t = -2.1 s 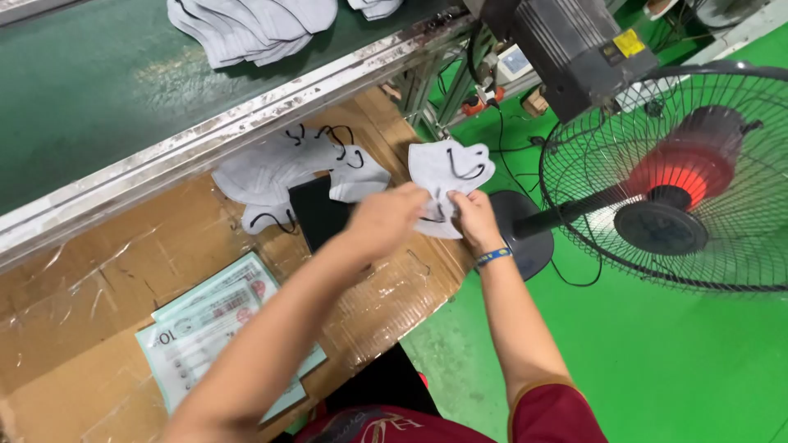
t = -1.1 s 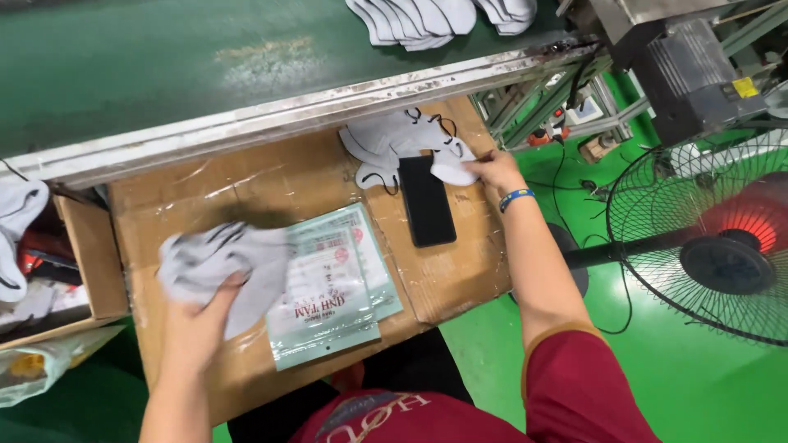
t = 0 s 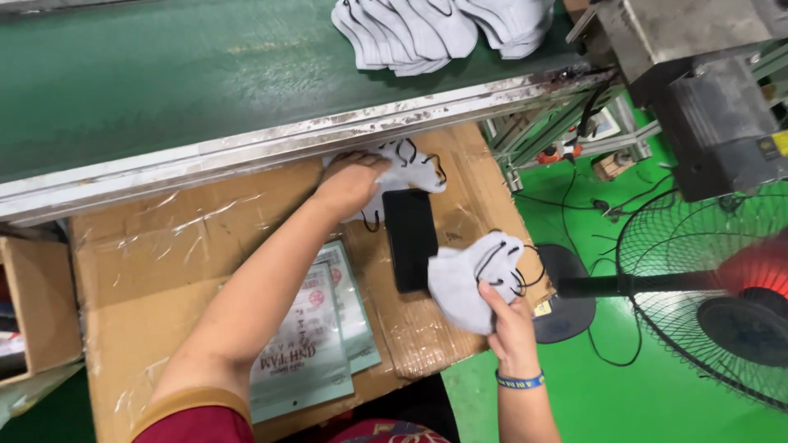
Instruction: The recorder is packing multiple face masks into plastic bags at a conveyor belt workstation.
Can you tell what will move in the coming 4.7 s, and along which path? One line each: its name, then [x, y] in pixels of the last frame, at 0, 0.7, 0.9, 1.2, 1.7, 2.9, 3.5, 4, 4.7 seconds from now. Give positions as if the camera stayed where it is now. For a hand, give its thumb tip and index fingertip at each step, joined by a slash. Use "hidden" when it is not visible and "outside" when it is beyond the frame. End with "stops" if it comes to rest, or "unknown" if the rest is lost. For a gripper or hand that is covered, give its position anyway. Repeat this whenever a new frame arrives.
stack of grey face masks: [475, 281] [463, 288] [445, 290] [365, 313] [306, 336] [301, 301] [294, 315] [283, 289] [214, 306]
loose bunch of grey face masks: [392, 172] [361, 211] [324, 183] hidden hidden hidden hidden hidden hidden
left hand: [372, 189]/[389, 161] [357, 208]/[341, 196] [316, 188]/[313, 172] [303, 343]/[331, 331] outside/[275, 403] [292, 342]/[283, 328] [237, 298]/[241, 280] [288, 331]/[268, 320] [191, 356]/[92, 309]
right hand: [484, 287]/[488, 265] [464, 289]/[463, 269] [451, 292]/[449, 269] [392, 279]/[373, 265] [346, 284]/[329, 268] [338, 279]/[302, 286] [312, 319]/[301, 302] [318, 296]/[304, 322] [250, 317]/[244, 294]

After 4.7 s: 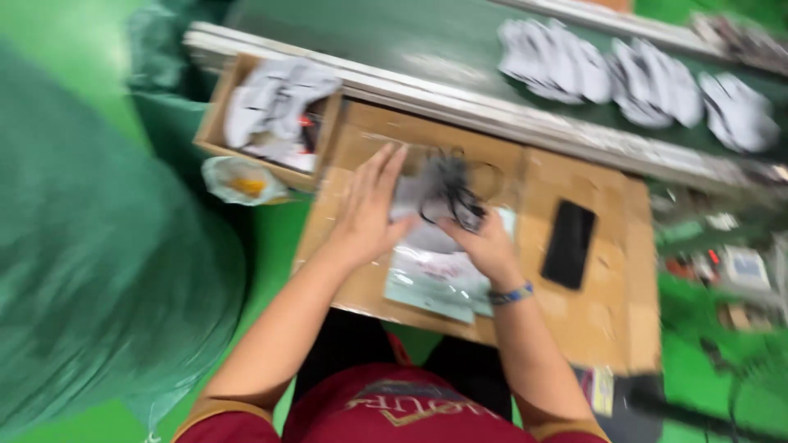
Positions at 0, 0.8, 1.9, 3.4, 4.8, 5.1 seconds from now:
stack of grey face masks: [437, 197] [413, 168] [411, 197] [368, 210] [419, 324] [431, 327]
single grey face mask: hidden [251, 92] [270, 100] stops
printed plastic mask bag: [433, 268] [433, 268] [349, 225] [391, 199] [425, 312] [436, 313]
left hand: [414, 217]/[400, 148] [248, 117]/[242, 122] [397, 216]/[386, 165] [359, 231]/[360, 223] [407, 306]/[405, 297] [393, 298]/[385, 294]
right hand: [441, 224]/[441, 207] [412, 186]/[409, 177] [414, 231]/[408, 206] [347, 251]/[344, 210] [440, 300]/[436, 290] [470, 288]/[470, 282]

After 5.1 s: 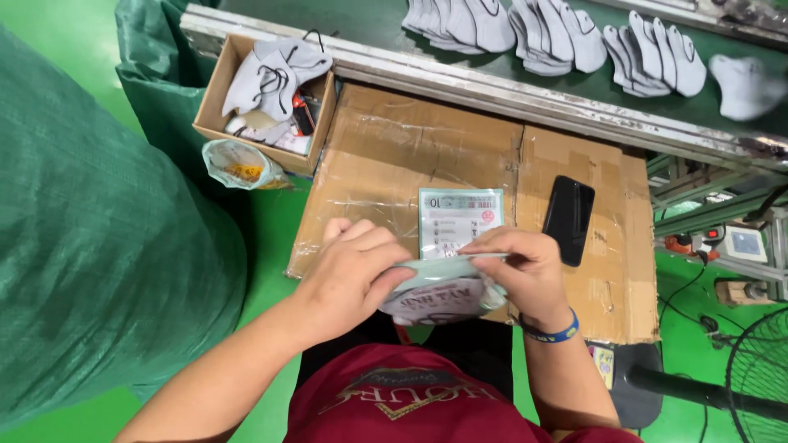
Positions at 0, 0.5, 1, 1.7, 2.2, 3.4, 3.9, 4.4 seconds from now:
stack of grey face masks: [440, 302] [443, 273] outside hidden hidden hidden hidden hidden
printed plastic mask bag: [443, 290] [445, 263] outside hidden hidden hidden hidden hidden
stack of grey face masks: [458, 22] [458, 22] [458, 22] [492, 22] [408, 124] [360, 258] [450, 333] [445, 316]
printed plastic mask bag: [461, 224] [461, 224] [461, 224] [461, 224] [461, 224] [461, 242] [471, 232] [481, 234]
left hand: [402, 274]/[394, 270] [429, 255]/[417, 251] outside [502, 40]/[466, 5] [408, 145]/[376, 55] [330, 282]/[346, 283] [413, 329]/[426, 320] [416, 313]/[436, 269]
right hand: [477, 265]/[477, 259] [483, 253]/[477, 243] [587, 161]/[568, 153] [479, 70]/[502, 53] [450, 153]/[452, 129] [482, 292]/[469, 276] [473, 295]/[465, 278] [473, 251]/[461, 243]

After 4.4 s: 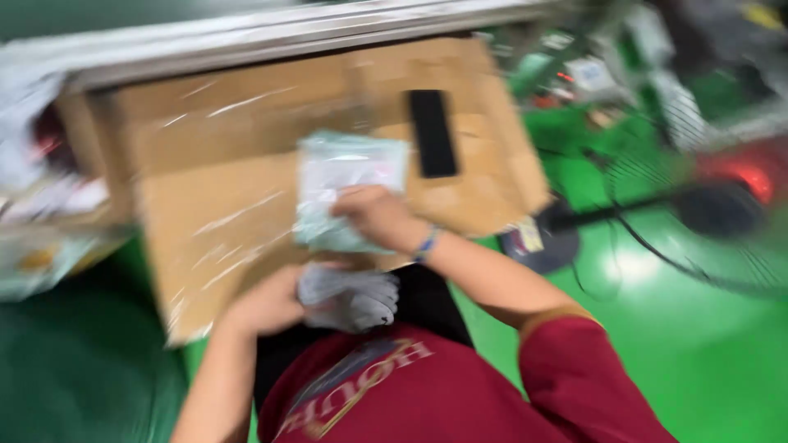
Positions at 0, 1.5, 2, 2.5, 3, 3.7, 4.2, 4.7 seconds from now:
stack of grey face masks: [348, 298] [311, 308] [44, 248] hidden hidden hidden hidden hidden
printed plastic mask bag: [352, 191] [331, 285] [63, 204] hidden hidden hidden hidden hidden
stack of grey face masks: outside outside outside outside outside [262, 237] [266, 219] [311, 304]
left hand: [325, 307]/[324, 251] [305, 296]/[292, 276] outside outside/[169, 8] outside [265, 252]/[245, 213] [254, 276]/[221, 207] [299, 308]/[298, 286]
right hand: [349, 215]/[333, 213] [349, 254]/[341, 253] [339, 197]/[318, 160] outside outside [286, 240]/[257, 207] [288, 271]/[267, 239] [360, 245]/[356, 233]

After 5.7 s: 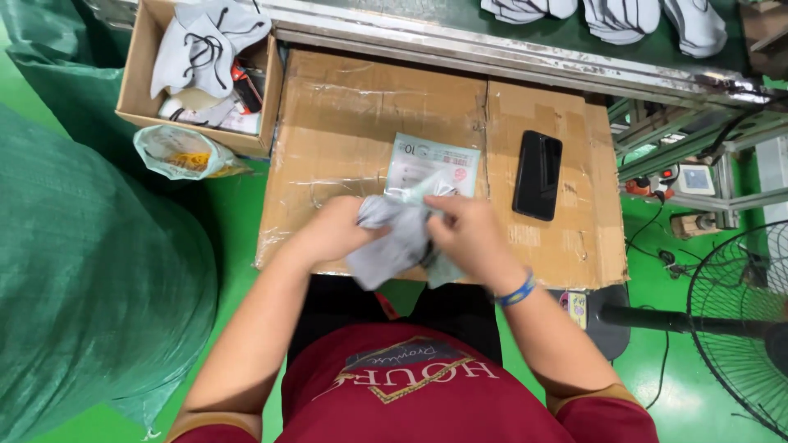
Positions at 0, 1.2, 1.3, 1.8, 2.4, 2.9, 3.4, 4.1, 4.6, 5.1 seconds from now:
stack of grey face masks: [392, 240] [428, 278] [429, 277] [431, 262] hidden hidden hidden hidden hidden hidden
printed plastic mask bag: [433, 228] [430, 272] [430, 269] [431, 262] hidden hidden hidden hidden hidden hidden
stack of grey face masks: [527, 10] [527, 10] [527, 10] [527, 10] [527, 10] outside [428, 87] [370, 219] [389, 232] [387, 264]
left hand: [387, 232]/[390, 219] [413, 277]/[410, 266] [414, 273]/[411, 263] [400, 265]/[393, 262] outside/[47, 90] outside [426, 118]/[426, 88] [333, 257]/[328, 186] [366, 246]/[372, 226] [375, 284]/[376, 253]
right hand: [435, 221]/[428, 200] [433, 268]/[431, 260] [436, 266]/[430, 256] [458, 258]/[453, 245] [482, 122]/[476, 108] [520, 35]/[552, 22] [463, 130]/[452, 109] [369, 243]/[355, 224] [397, 320]/[382, 266] [400, 283]/[399, 260]

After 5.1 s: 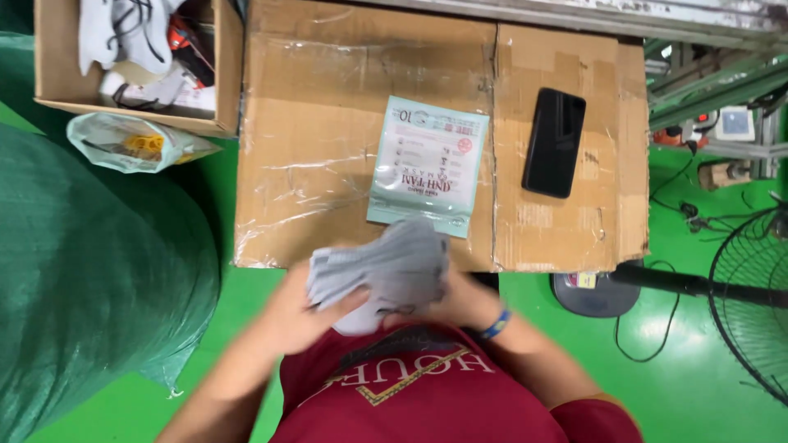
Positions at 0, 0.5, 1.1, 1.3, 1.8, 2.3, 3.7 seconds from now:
stack of grey face masks: [379, 273] [422, 294] [362, 219] [380, 200] [422, 329] [417, 327] [414, 312]
printed plastic mask bag: [428, 166] [433, 161] [475, 162] [440, 163] [426, 311] [426, 290] [422, 278]
left hand: [365, 302]/[366, 260] [401, 296]/[414, 277] [382, 211]/[382, 201] [373, 214]/[382, 193] [402, 334]/[413, 307] [392, 305]/[383, 279] [404, 294]/[400, 264]
right hand: [396, 287]/[395, 261] [439, 214]/[434, 199] [399, 210]/[395, 175] [393, 228]/[389, 184] [435, 306]/[424, 291] [448, 266]/[441, 264] [436, 271]/[425, 259]

